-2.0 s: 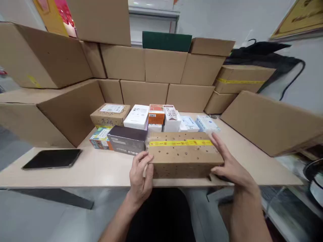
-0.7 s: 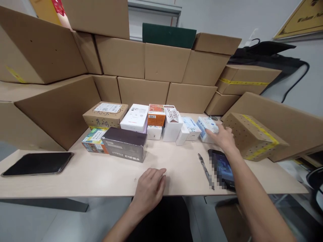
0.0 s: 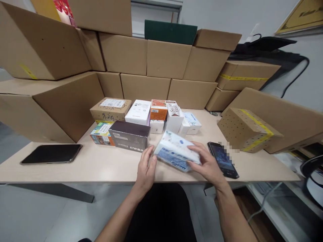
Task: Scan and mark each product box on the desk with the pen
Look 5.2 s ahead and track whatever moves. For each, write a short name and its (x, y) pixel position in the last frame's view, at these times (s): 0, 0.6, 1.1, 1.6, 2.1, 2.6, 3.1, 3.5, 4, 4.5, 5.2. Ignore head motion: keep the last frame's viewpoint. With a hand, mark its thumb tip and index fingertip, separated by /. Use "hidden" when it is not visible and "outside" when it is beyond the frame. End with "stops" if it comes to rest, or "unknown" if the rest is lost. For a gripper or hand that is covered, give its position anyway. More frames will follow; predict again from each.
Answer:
blue and white tissue pack: (177, 152) (175, 156) (175, 151) (176, 152) (176, 154) (176, 150) (175, 151) (174, 151) (174, 152) (170, 151) (169, 150)
black pen: (205, 153) (205, 153) (205, 153) (205, 153) (205, 153) (205, 153) (205, 153) (203, 155) (235, 162) (184, 143) (181, 142)
left hand: (154, 156)/(154, 147) (157, 162)/(154, 147) (158, 164)/(158, 146) (158, 162)/(152, 145) (157, 162)/(155, 146) (158, 162)/(156, 145) (164, 162)/(154, 144) (164, 162)/(154, 143) (163, 162)/(160, 147) (164, 160)/(166, 151) (164, 161)/(166, 152)
right hand: (189, 161)/(188, 147) (190, 160)/(190, 153) (187, 163)/(188, 152) (186, 172)/(190, 152) (186, 167)/(189, 152) (186, 160)/(187, 152) (202, 158)/(205, 152) (204, 161)/(204, 163) (218, 156)/(219, 159) (179, 143)/(178, 146) (176, 144)/(174, 149)

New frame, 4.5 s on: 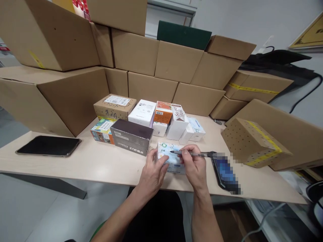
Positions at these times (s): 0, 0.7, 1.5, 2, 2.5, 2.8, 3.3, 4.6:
blue and white tissue pack: (173, 157) (172, 156) (176, 157) (177, 158) (180, 157) (179, 159) (177, 162) (177, 162)
black pen: (196, 154) (190, 151) (222, 161) (195, 150) (195, 170) stops
black handheld scanner: (226, 173) (226, 173) (226, 173) (226, 173) (223, 168) (222, 168) (197, 181) (179, 178)
left hand: (165, 165)/(168, 156) (164, 166)/(167, 157) (164, 166)/(167, 156) (162, 166)/(163, 157) (164, 166)/(165, 155) (163, 167)/(165, 156) (163, 178)/(168, 165) (164, 179)/(166, 159)
right hand: (183, 149)/(181, 152) (179, 150)/(177, 155) (208, 152)/(202, 156) (194, 159)/(194, 159) (213, 171)/(236, 170) (215, 172)/(232, 169) (184, 187)/(207, 176) (171, 186)/(192, 174)

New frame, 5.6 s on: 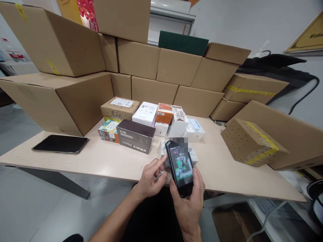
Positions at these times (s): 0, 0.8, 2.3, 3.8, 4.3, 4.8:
blue and white tissue pack: (178, 155) (178, 155) (228, 131) (225, 135) stops
blue and white tissue pack: (195, 129) (195, 129) (195, 129) hidden (173, 156) (173, 156)
black handheld scanner: (181, 167) (221, 164) (222, 161) stops
left hand: (165, 173)/(167, 155) (161, 169)/(162, 154) (161, 164)/(161, 151) (161, 164)/(162, 152) (160, 161)/(154, 146) (161, 162)/(155, 146)
right hand: (173, 180)/(195, 169) (214, 167)/(231, 163) (229, 139)/(245, 136) unknown

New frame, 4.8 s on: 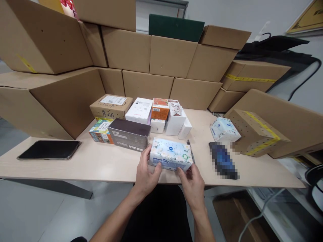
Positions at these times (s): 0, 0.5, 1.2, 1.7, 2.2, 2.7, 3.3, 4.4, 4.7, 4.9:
black pen: (189, 143) (189, 143) (189, 143) (189, 143) (189, 143) (196, 145) (214, 151) (181, 138) (183, 138) (198, 141)
left hand: (158, 162)/(151, 146) (158, 163)/(154, 147) (157, 165)/(150, 144) (157, 165)/(157, 149) (158, 165)/(159, 150) (158, 165)/(159, 149) (163, 167)/(164, 149) stops
right hand: (179, 168)/(184, 159) (189, 162)/(190, 155) (183, 163)/(188, 155) (189, 162)/(193, 153) (198, 155)/(199, 150) (192, 155)/(194, 151) (209, 147)/(207, 149) (173, 137)/(172, 144) (175, 137)/(173, 143) (193, 134)/(188, 137)

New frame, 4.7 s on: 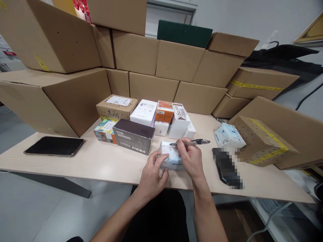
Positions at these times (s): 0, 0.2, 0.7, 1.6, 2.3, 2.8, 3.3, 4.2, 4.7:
black pen: (190, 143) (208, 147) (201, 149) (203, 156) stops
black handheld scanner: (227, 168) (227, 168) (227, 168) (228, 168) (181, 169) (180, 168) (181, 167) (183, 167) (220, 170)
right hand: (179, 140)/(177, 146) (198, 139)/(192, 142) (197, 155)/(199, 155) (219, 171)/(238, 169) (174, 174)/(191, 164) (173, 174)/(191, 164) (173, 173)/(192, 163) (177, 175)/(197, 165) (212, 174)/(229, 169)

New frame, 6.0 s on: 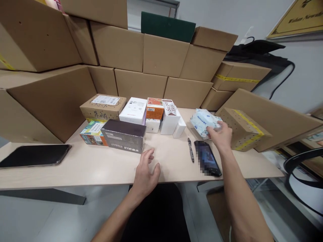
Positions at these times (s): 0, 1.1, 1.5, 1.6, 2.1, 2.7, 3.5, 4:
flat white product box: (179, 127) (205, 129) (198, 146) (178, 155) (175, 156) (169, 152) stops
left hand: (156, 164)/(153, 149) (156, 164)/(156, 151) (153, 161)/(147, 145) (154, 161)/(144, 144) (153, 161)/(147, 146) (149, 164)/(146, 146) (151, 160)/(142, 144) (152, 160)/(149, 146)

